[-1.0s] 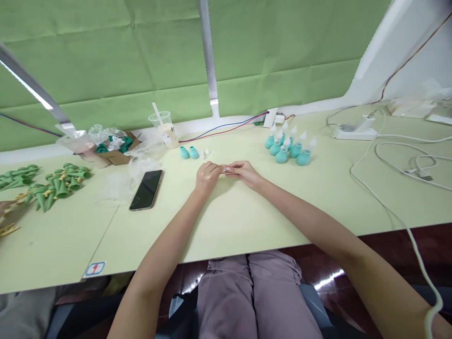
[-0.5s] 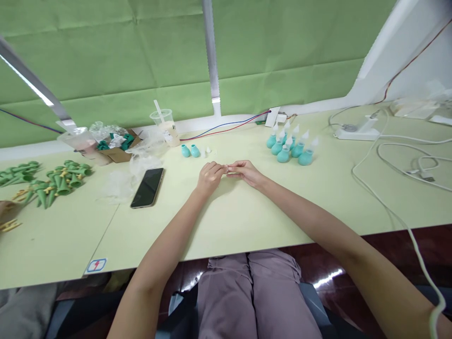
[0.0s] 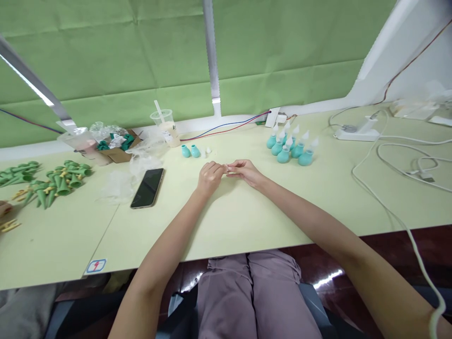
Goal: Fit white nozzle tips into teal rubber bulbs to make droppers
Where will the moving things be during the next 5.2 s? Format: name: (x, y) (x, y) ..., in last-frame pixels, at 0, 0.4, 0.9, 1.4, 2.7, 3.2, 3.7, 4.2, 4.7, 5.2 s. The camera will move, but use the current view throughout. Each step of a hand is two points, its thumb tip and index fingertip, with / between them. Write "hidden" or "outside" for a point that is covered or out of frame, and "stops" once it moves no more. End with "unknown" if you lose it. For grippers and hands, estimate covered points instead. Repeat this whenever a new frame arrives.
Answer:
white nozzle tip: (226, 169) (229, 166) (231, 160) (249, 158) stops
white nozzle collar: (208, 151) (208, 151) (208, 151) hidden (196, 161) (203, 159) (204, 160) (205, 160) (212, 163) (221, 168)
left hand: (226, 168)/(225, 172) (227, 166)/(230, 162) (227, 166)/(223, 160) (200, 158)/(201, 156) (199, 161)/(200, 157) (206, 160)/(205, 156) (207, 161)/(205, 158) (208, 162)/(207, 159) (216, 165)/(215, 162) (224, 170)/(223, 167)
right hand: (229, 169)/(230, 168) (231, 159)/(225, 164) (234, 157)/(234, 158) (248, 160)/(247, 154) (202, 157)/(201, 155) (212, 151)/(210, 150) (218, 153)/(216, 153) (216, 153)/(216, 154) (217, 155)/(215, 154) (224, 165)/(223, 166)

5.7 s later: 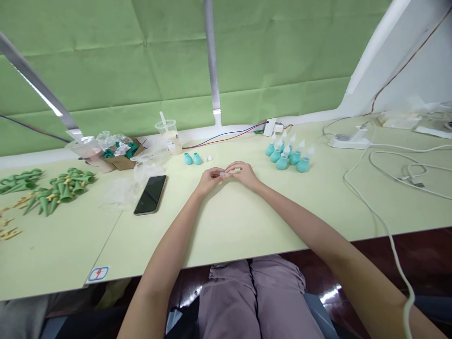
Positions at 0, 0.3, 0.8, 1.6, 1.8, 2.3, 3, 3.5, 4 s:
white nozzle tip: (250, 167) (250, 167) (250, 167) (250, 167) (250, 167) (250, 167) (250, 167) (244, 165) (238, 163)
right hand: (226, 173)/(225, 173) (226, 173)/(225, 172) (226, 172)/(222, 166) (227, 171)/(225, 168) (226, 169)/(226, 167) (228, 167)/(224, 167) (226, 170)/(225, 169) (235, 162)/(234, 154) (237, 164)/(237, 163)

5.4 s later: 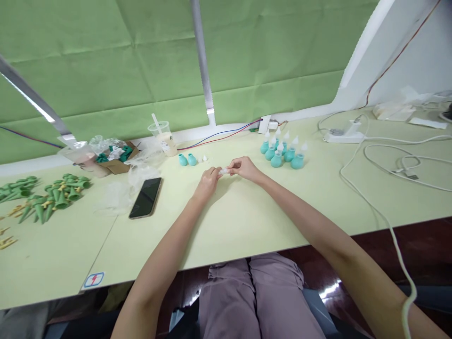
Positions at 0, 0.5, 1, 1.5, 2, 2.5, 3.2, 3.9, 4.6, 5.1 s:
teal rubber bulb: (183, 160) (183, 160) (183, 160) (183, 158) (195, 165) (212, 175) (211, 178) (215, 179) (216, 177) (224, 171)
white nozzle tip: (225, 171) (226, 170) (219, 170) (221, 171) (224, 171) (223, 172) (222, 175) (225, 175) (216, 162) (221, 158)
white nozzle collar: (221, 172) (222, 172) (223, 171) (225, 171) (227, 171) (219, 173) (218, 177) (221, 177) (216, 168) (223, 163)
left hand: (221, 175)/(223, 171) (221, 175)/(224, 170) (180, 165)/(174, 159) (184, 160)/(180, 160) (198, 166)/(195, 161) (218, 177)/(216, 173) (219, 176)/(218, 177) (221, 179)/(220, 181) (218, 170)/(218, 169) (209, 167)/(210, 162)
right hand: (224, 173)/(228, 172) (222, 173)/(220, 170) (225, 165)/(221, 167) (224, 165)/(221, 170) (225, 166)/(221, 168) (223, 171)/(222, 170) (221, 175)/(221, 174) (222, 177)/(221, 176) (221, 172)/(220, 157) (220, 174)/(222, 172)

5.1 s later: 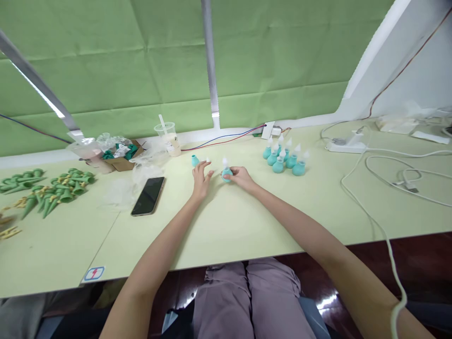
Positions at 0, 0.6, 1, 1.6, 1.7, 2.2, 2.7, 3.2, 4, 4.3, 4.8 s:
teal rubber bulb: (227, 173) (233, 171) (238, 166) (244, 148) (243, 147) (248, 152) (252, 156) stops
white nozzle tip: (225, 161) (230, 156) (236, 152) (237, 139) (238, 138) (248, 143) hidden hidden (255, 143) stops
white nozzle collar: (225, 166) (231, 162) (237, 158) (240, 143) (240, 142) hidden hidden hidden (254, 147) stops
left hand: (212, 169)/(213, 164) (203, 166)/(207, 168) (204, 166)/(209, 169) (208, 169)/(212, 172) (207, 169)/(212, 172) (208, 169)/(212, 172) (209, 170)/(212, 173) (210, 171)/(213, 173) (203, 171)/(207, 174) stops
right hand: (222, 176)/(224, 174) (229, 170)/(232, 171) (234, 165)/(237, 167) (241, 149)/(243, 145) (242, 148)/(245, 145) (248, 151)/(252, 148) (252, 149)/(259, 145) (248, 140)/(254, 130) (207, 159)/(203, 154) (205, 161)/(199, 159) (210, 159)/(207, 160)

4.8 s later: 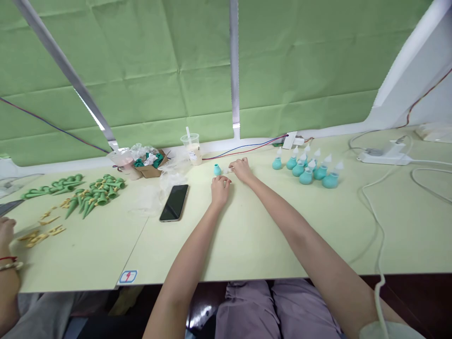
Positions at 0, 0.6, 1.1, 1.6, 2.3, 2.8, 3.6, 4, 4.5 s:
small white nozzle piece: (229, 170) (226, 177) (227, 178) (233, 180) (239, 187) (240, 187) (245, 189) stops
left hand: (228, 180)/(232, 183) (228, 178)/(226, 176) (230, 180)/(229, 176) (234, 184)/(234, 179) (242, 190)/(241, 185) (242, 191)/(241, 186) (249, 192)/(246, 188) stops
right hand: (232, 167)/(229, 169) (238, 176)/(233, 175) (234, 173)/(232, 172) (238, 177)/(237, 177) (248, 189)/(243, 185) (248, 189)/(247, 188) stops

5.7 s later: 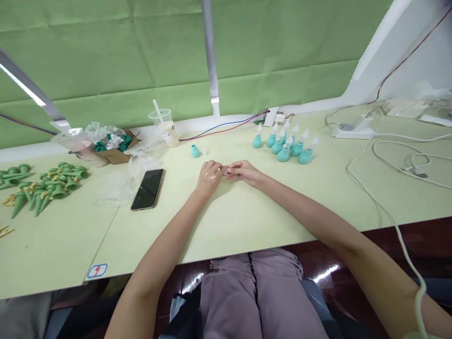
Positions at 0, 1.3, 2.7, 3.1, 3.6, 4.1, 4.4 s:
small white nozzle piece: (225, 169) (236, 159) hidden hidden hidden hidden hidden
translucent white nozzle piece: (206, 152) (206, 152) (198, 160) (209, 158) (224, 167) stops
left hand: (225, 170)/(228, 170) (208, 161)/(209, 158) (199, 162)/(203, 160) (211, 163)/(209, 154) (227, 170)/(227, 166) stops
right hand: (228, 171)/(226, 170) (237, 162)/(235, 160) (207, 150)/(200, 150) (213, 158)/(209, 152) (230, 163)/(229, 164) (229, 166)/(226, 167) (228, 167)/(225, 165)

